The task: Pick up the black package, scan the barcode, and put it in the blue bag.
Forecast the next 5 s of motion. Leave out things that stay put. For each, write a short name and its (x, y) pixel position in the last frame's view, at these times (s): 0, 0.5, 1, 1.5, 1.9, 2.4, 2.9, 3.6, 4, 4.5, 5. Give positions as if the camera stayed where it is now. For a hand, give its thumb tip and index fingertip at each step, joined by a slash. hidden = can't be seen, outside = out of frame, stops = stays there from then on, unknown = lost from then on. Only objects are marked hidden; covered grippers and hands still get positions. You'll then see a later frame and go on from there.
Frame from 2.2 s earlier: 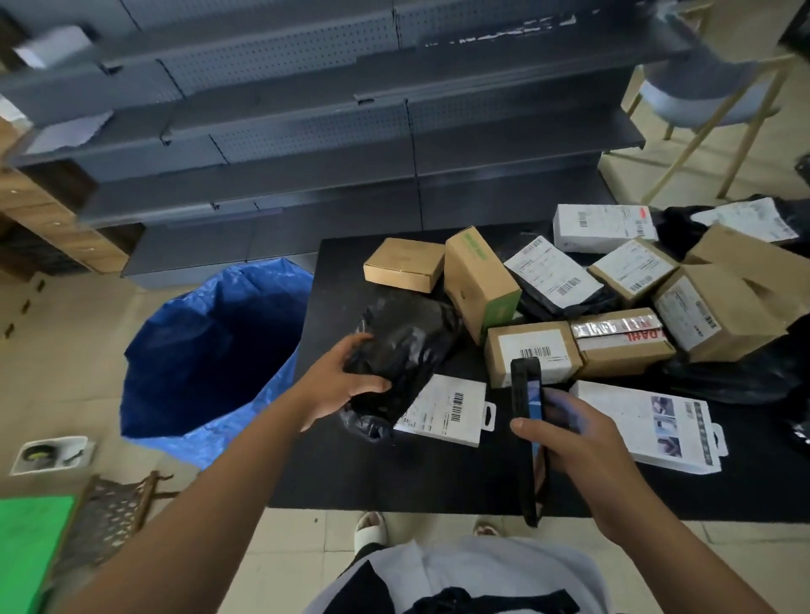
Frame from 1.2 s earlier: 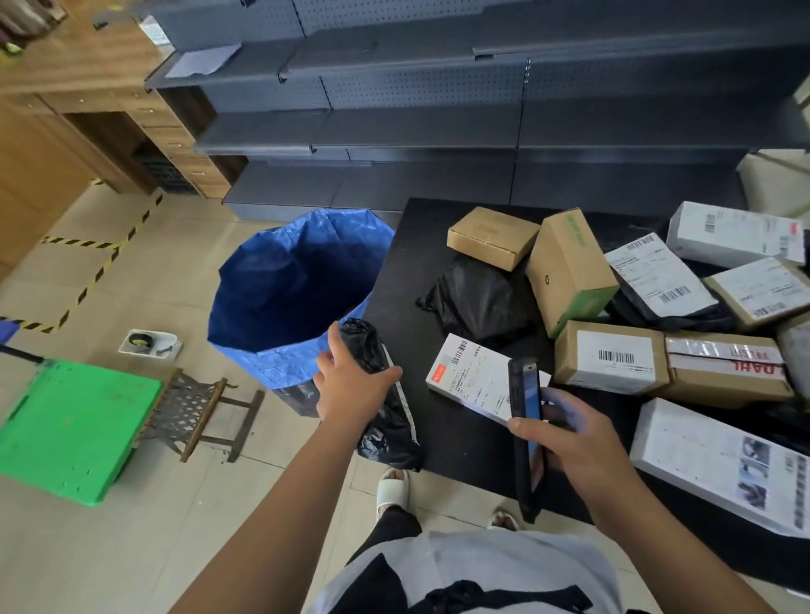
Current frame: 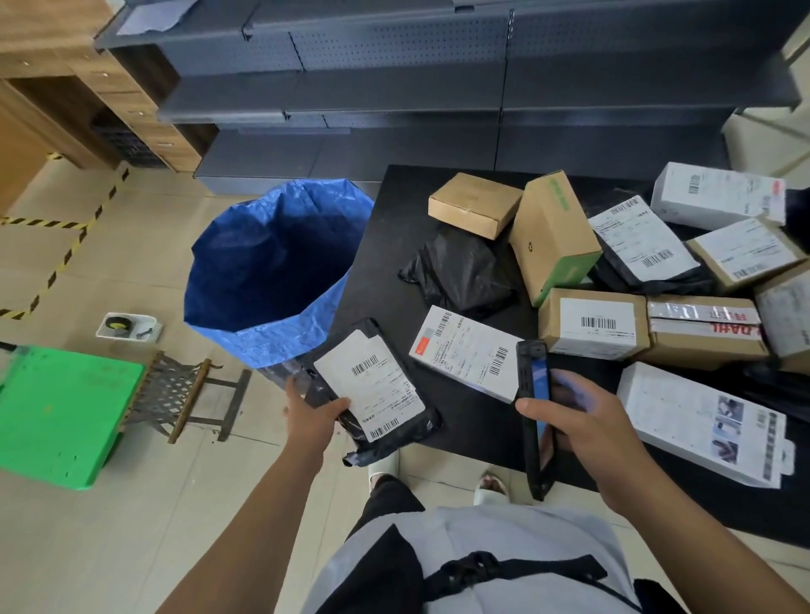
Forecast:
black plastic package with white label: (370, 390) (378, 398) (359, 395) (350, 381) (372, 359) (356, 357) (355, 358) (350, 359) (344, 364) (341, 352) (277, 312)
black handheld barcode scanner: (535, 418) (533, 423) (535, 423) (505, 417) (508, 420) (426, 397) (400, 416) (390, 417) (382, 432) (453, 394) (425, 349)
left hand: (348, 401)/(307, 373) (361, 394)/(416, 367) (352, 428)/(368, 348) (364, 361)/(291, 351) (352, 377)/(335, 341) (377, 387)/(361, 323) (374, 388)/(362, 326) (365, 395)/(364, 328) (335, 363)/(322, 349) (321, 353)/(317, 356) (251, 328)/(243, 330)
right hand: (518, 395)/(528, 369) (517, 399)/(535, 367) (521, 403)/(538, 373) (479, 403)/(491, 374) (481, 404)/(501, 373) (393, 416)/(425, 386) (372, 424)/(394, 406) (361, 419)/(386, 396) (347, 418)/(390, 415) (428, 376)/(451, 357) (393, 334)/(416, 313)

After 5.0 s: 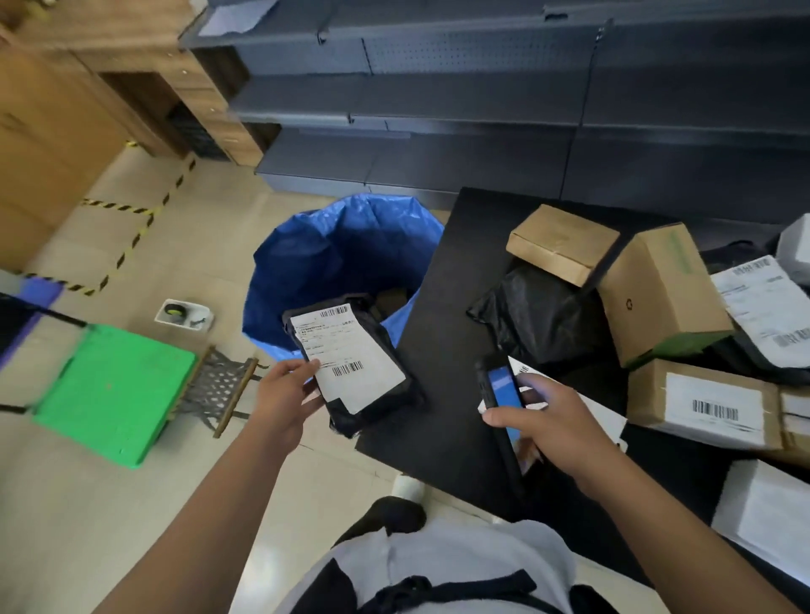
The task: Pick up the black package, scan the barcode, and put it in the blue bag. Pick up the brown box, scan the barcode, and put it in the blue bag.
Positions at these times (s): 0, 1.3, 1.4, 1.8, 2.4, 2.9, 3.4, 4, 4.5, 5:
black plastic package with white label: (351, 362) (323, 259) (323, 259) hidden hidden hidden hidden hidden hidden hidden
black handheld barcode scanner: (510, 424) (434, 363) (446, 371) (569, 400) (775, 476) (787, 478) (575, 439) (472, 472) (468, 517) (480, 528)
brown box with green edges: (662, 294) (662, 294) (662, 294) (662, 294) (663, 291) (620, 309) (386, 384) (420, 418) stops
left hand: (317, 366)/(309, 370) (332, 297)/(338, 297) (353, 308)/(359, 307) (474, 326)/(482, 319) (730, 285)/(628, 238) (618, 297)/(576, 259) (380, 434)/(356, 414) (372, 459)/(361, 458) (389, 426)/(378, 390) (385, 424)/(378, 391)
right hand: (479, 407)/(498, 374) (409, 341)/(464, 326) (424, 343)/(480, 329) (544, 379)/(584, 354) (754, 461)/(799, 424) (758, 456)/(792, 407) (546, 426)/(551, 383) (444, 457)/(459, 426) (425, 526)/(466, 496) (440, 520)/(477, 501)

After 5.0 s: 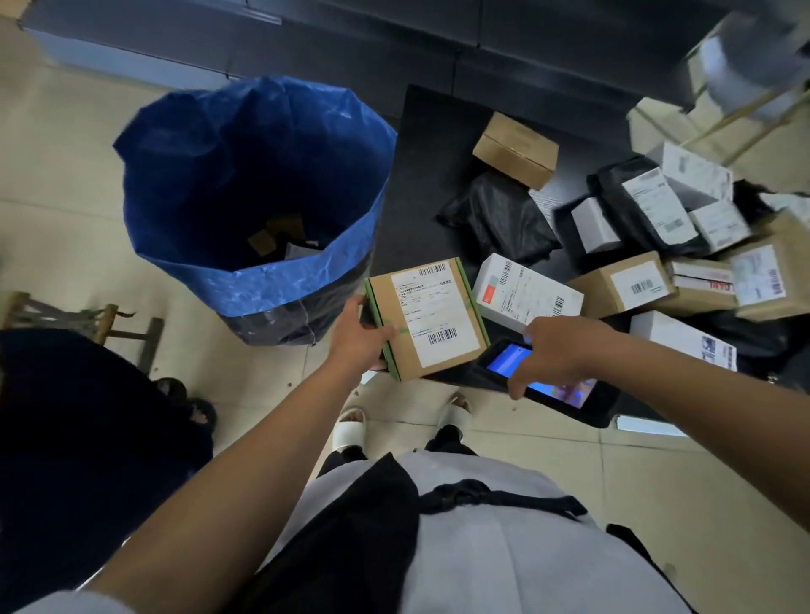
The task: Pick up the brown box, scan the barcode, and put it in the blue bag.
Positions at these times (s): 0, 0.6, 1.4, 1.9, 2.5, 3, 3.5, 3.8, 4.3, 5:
black handheld barcode scanner: (548, 382) (557, 386) (526, 351) (514, 295) (481, 260) (520, 228) (632, 248) (648, 275) (664, 276) (668, 269)
brown box with green edges: (427, 318) (425, 317) (399, 335) (363, 345) (246, 244) (300, 230) stops
flat plain brown box: (515, 149) (515, 149) (515, 149) (515, 149) (515, 149) (515, 149) (518, 147) (510, 150) (510, 147) (557, 112)
left hand: (392, 330)/(370, 301) (394, 331)/(373, 302) (405, 349)/(372, 337) (389, 344)/(367, 339) (247, 236)/(247, 246) (413, 188)/(406, 178) (532, 177)/(547, 144) (520, 187)/(554, 159) (525, 191)/(563, 167) (569, 106)/(585, 68)
right hand: (505, 388)/(537, 364) (513, 393)/(544, 371) (502, 343)/(506, 328) (496, 291)/(484, 277) (460, 248)/(454, 234) (513, 196)/(511, 201) (632, 225)/(608, 232) (649, 249)/(633, 248) (663, 251)/(644, 249) (691, 240)/(641, 238)

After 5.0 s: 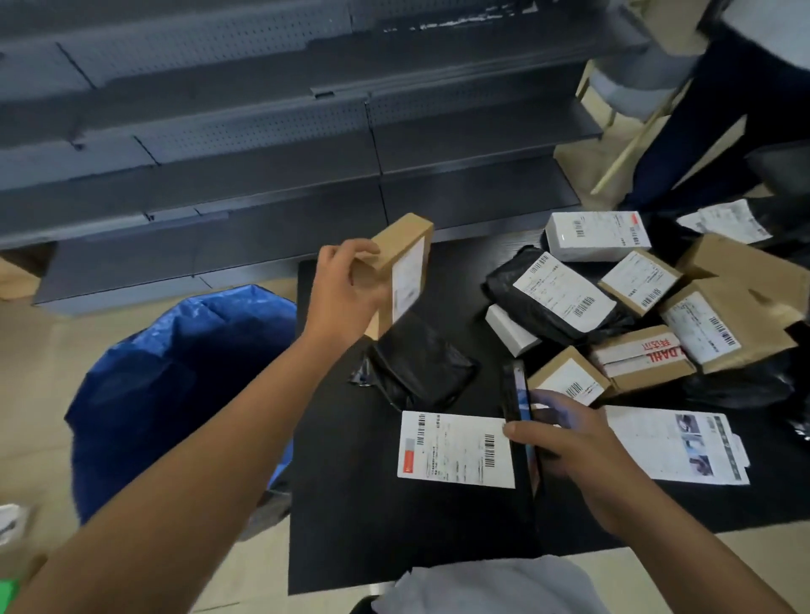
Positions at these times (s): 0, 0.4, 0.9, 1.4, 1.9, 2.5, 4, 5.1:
black handheld barcode scanner: (524, 437) (435, 501) (423, 569) (456, 539) (483, 540) (508, 538) (400, 564) (344, 604)
flat plain brown box: (396, 273) (316, 412) (323, 485) (338, 509) (373, 535) (378, 538) (381, 521) (312, 542)
left hand: (384, 286)/(379, 254) (258, 452)/(242, 436) (282, 535)/(264, 514) (331, 579)/(288, 571) (431, 586)/(412, 578) (351, 582)/(315, 558) (342, 545)/(312, 497) (269, 569)/(243, 531)
right hand: (508, 427)/(507, 384) (399, 499)/(425, 432) (397, 560)/(411, 511) (430, 531)/(436, 492) (458, 530)/(451, 500) (483, 535)/(473, 498) (365, 604)/(398, 542) (315, 594)/(331, 572)

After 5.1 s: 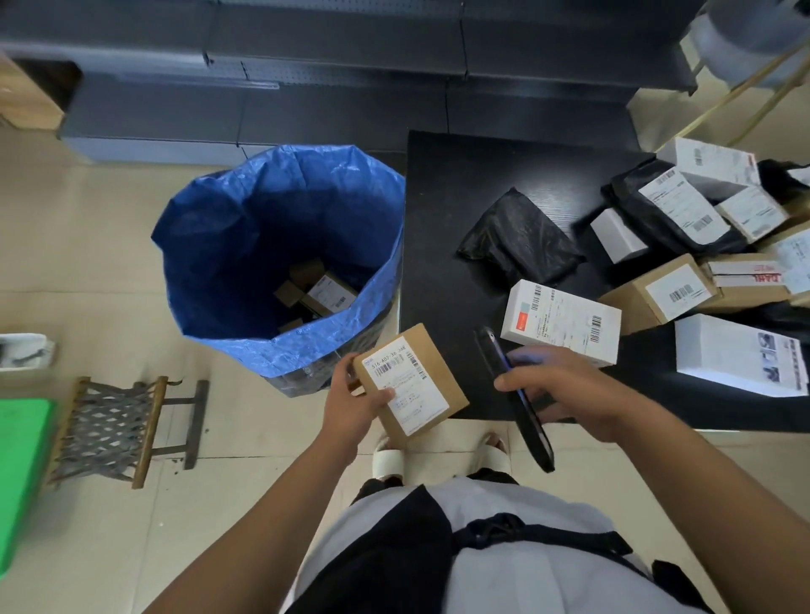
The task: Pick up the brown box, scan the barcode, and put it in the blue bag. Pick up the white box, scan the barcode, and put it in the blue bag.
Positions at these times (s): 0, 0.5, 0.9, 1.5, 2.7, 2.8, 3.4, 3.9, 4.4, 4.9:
black handheld barcode scanner: (514, 398) (513, 384) (590, 394) (795, 394) (729, 377) (716, 378) (655, 386) (613, 405) (627, 417) (652, 416)
flat plain brown box: (409, 384) (312, 255) (310, 267) stops
white box with red mark and hang tab: (561, 323) (561, 323) (561, 323) (565, 325) (473, 369) (473, 365) (486, 346) stops
left hand: (389, 388)/(360, 357) (282, 266)/(247, 274) (398, 323)/(403, 316) (564, 359)/(592, 290) (485, 396)/(446, 390) (482, 397)/(458, 386) (474, 360)/(444, 325) (473, 360)/(439, 312) stops
right hand: (493, 384)/(492, 377) (490, 371)/(490, 358) (577, 378)/(563, 357) outside/(749, 348) (718, 363)/(694, 346) (704, 366)/(677, 348) (631, 413)/(631, 368) (577, 420)/(597, 389) (582, 427)/(609, 398) (608, 424)/(625, 397)

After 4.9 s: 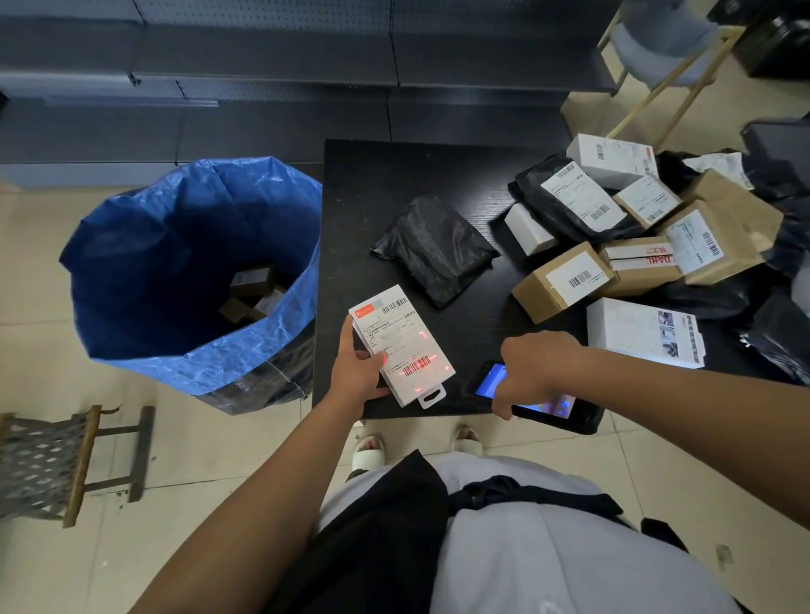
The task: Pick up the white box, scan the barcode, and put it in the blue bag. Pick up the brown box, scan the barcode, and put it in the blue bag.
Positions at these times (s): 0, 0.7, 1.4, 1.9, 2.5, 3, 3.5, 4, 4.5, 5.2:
black handheld barcode scanner: (535, 396) (570, 370) (571, 357) (500, 340) (368, 307) (399, 337) (547, 344) (686, 394) (662, 380) (540, 369)
white box with red mark and hang tab: (401, 346) (402, 346) (412, 335) (330, 331) (159, 273) (243, 281) hidden hidden hidden hidden
small brown box with barcode label: (563, 282) (563, 282) (563, 282) (563, 282) (563, 282) (563, 282) (563, 282) (569, 277) (519, 301) (373, 374)
left hand: (385, 357)/(352, 318) (379, 358)/(355, 322) (446, 375)/(384, 339) (366, 368)/(309, 335) (187, 293)/(143, 268) (237, 290)/(236, 284) (445, 311)/(450, 298) (580, 311)/(570, 251) (533, 328)/(521, 262) (415, 365)/(349, 340)
right hand: (495, 408)/(514, 381) (548, 399)/(563, 366) (562, 365)/(554, 320) (489, 347)/(481, 307) (345, 317)/(369, 283) (374, 331)/(397, 300) (528, 329)/(542, 304) (682, 391)/(665, 357) (649, 369)/(642, 337) (529, 370)/(518, 329)

